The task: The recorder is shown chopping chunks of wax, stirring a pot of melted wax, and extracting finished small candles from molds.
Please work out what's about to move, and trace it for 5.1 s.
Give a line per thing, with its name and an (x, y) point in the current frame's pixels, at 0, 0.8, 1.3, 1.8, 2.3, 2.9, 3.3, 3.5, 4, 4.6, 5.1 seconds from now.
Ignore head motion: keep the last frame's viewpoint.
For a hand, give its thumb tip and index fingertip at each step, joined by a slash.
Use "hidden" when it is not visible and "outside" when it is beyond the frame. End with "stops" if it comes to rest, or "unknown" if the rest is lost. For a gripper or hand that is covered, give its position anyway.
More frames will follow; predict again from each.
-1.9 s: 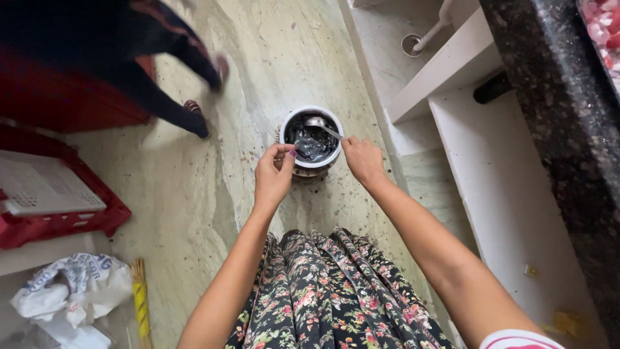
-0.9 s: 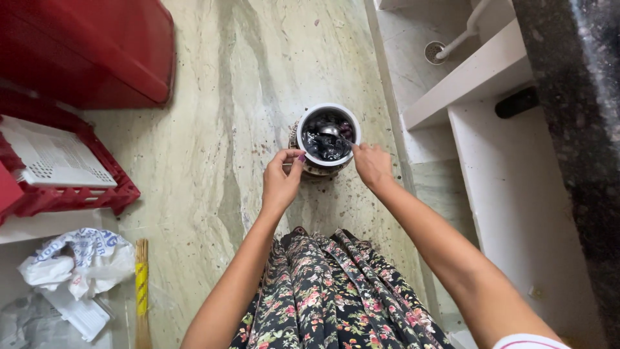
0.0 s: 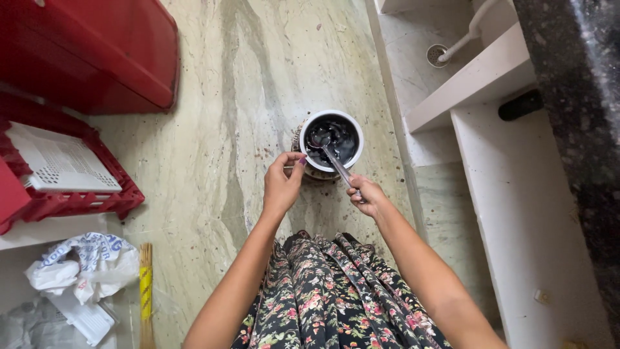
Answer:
steel ladle: (337, 164) (348, 138) (353, 160) (340, 163) (345, 146) (349, 163) (337, 161) (352, 163) (329, 146) (343, 167) (337, 167)
left hand: (301, 163)/(302, 157) (301, 164)/(303, 158) (300, 163)/(302, 157) (304, 163)/(306, 157) (303, 165)/(305, 159) (302, 165)/(305, 160) (304, 165)/(307, 160) (305, 166)/(307, 162) (307, 171)/(308, 167) (311, 170)/(313, 165) (310, 166)/(312, 162)
right hand: (351, 180)/(348, 173) (366, 159)/(362, 150) (364, 167)/(364, 163) (355, 180)/(353, 173) (369, 175)/(359, 159) (358, 168)/(357, 166) (352, 177)/(349, 171) (365, 181)/(365, 173) (349, 166)/(342, 154) (352, 173)/(350, 169) (353, 185)/(351, 178)

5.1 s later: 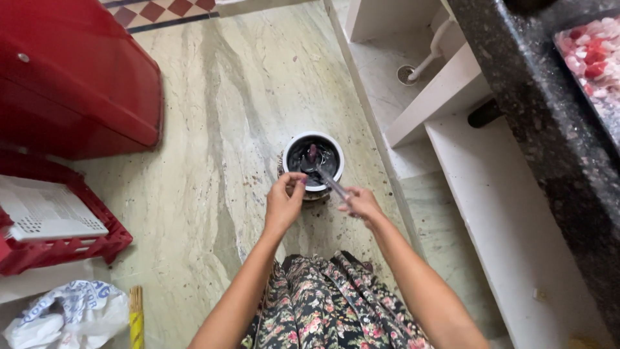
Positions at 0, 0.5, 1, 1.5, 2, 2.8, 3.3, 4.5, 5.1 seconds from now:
steel ladle: (329, 181) (324, 154) (334, 174) (338, 168) (324, 161) (328, 177) (341, 169) (328, 174) (331, 156)
left hand: (302, 182)/(304, 178) (291, 180)/(292, 176) (287, 177)/(289, 172) (285, 178)/(287, 175) (286, 179)/(287, 175) (288, 181)/(290, 177) (287, 182)/(288, 177) stops
right hand: (347, 197)/(344, 191) (341, 169)/(336, 160) (345, 179)/(345, 183) (353, 187)/(352, 180) (347, 174)/(340, 167) (340, 182)/(338, 181) (354, 181)/(352, 173) (340, 178)/(338, 178) (352, 167)/(346, 163)

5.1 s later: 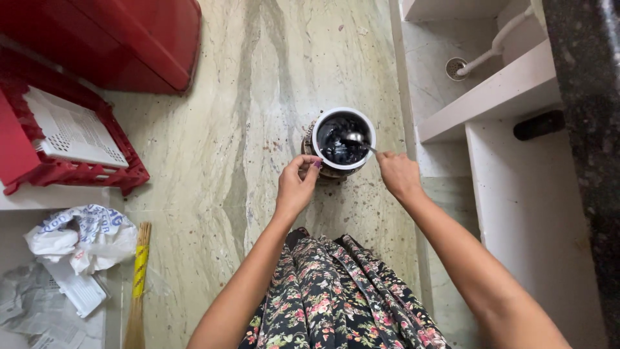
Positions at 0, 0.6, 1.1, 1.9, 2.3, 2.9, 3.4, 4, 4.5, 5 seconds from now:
steel ladle: (367, 146) (358, 150) (360, 160) (366, 147) (364, 145) (361, 150) (360, 151) (355, 154) (367, 140) (365, 164)
right hand: (387, 162)/(382, 157) (366, 158)/(362, 151) (379, 169)/(378, 170) (390, 164)/(377, 155) (379, 163)/(374, 153) (375, 170)/(373, 159) (377, 173)/(375, 162) (368, 163)/(365, 164) (382, 153)/(377, 147) (383, 169)/(377, 167)

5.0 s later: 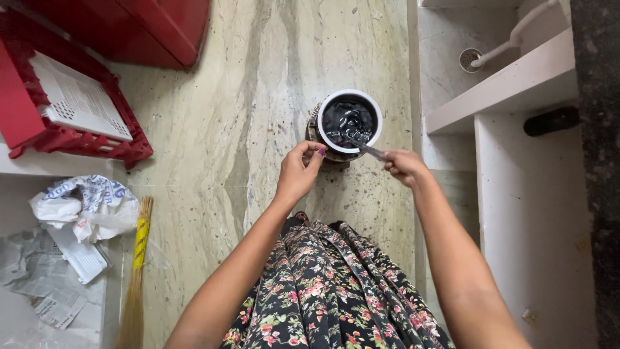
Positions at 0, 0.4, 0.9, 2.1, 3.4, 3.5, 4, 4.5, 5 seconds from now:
steel ladle: (369, 150) (362, 149) (370, 138) (381, 154) (618, 126) outside outside stops
left hand: (320, 152)/(323, 149) (321, 153)/(324, 151) (321, 155)/(324, 151) (344, 180)/(347, 175) outside outside outside outside outside
right hand: (387, 156)/(381, 154) (376, 168)/(374, 162) (387, 171)/(386, 158) (408, 204)/(404, 187) outside outside outside outside outside

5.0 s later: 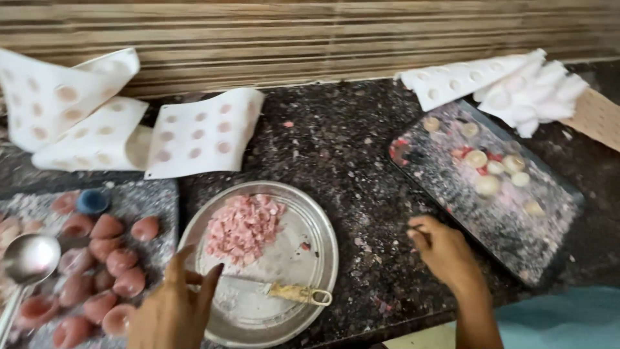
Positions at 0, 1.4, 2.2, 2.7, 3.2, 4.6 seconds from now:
black tray dusted with wax flakes: (486, 189) (511, 206) (494, 196) stops
handful of small cream candles: (477, 163) (477, 163) (477, 163) (443, 166) (433, 179) (422, 182)
handful of small white and grey candles: (514, 168) (514, 168) (514, 168) (485, 175) (466, 195) (464, 186)
left hand: (219, 270)/(186, 248) (466, 221)/(446, 224) (488, 223)/(441, 162) (461, 207)/(446, 145) (455, 186)/(457, 166) (417, 160)/(437, 165)
right hand: (411, 233)/(413, 224) (549, 164)/(545, 165) (514, 208)/(501, 137) (485, 193)/(477, 157) (465, 215)/(465, 178) (463, 198)/(457, 177)

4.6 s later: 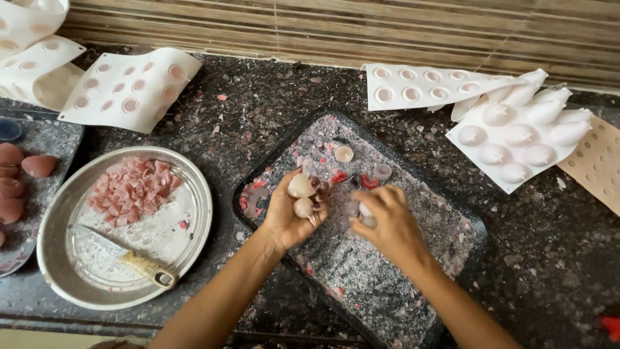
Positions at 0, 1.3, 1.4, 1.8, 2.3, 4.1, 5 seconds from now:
handful of small cream candles: (303, 196) (325, 216) (319, 218) (313, 236) (292, 249) outside outside
handful of small white and grey candles: (367, 213) (395, 244) (395, 244) (390, 237) (378, 165) hidden outside
left hand: (299, 169)/(315, 181) (317, 194)/(331, 198) (312, 195)/(326, 201) (315, 218)/(332, 230) (292, 231)/(310, 244) outside/(3, 268) outside
right hand: (354, 227)/(355, 200) (404, 197)/(391, 192) (405, 223)/(410, 202) (376, 250)/(388, 229) (362, 178)/(369, 166) unknown

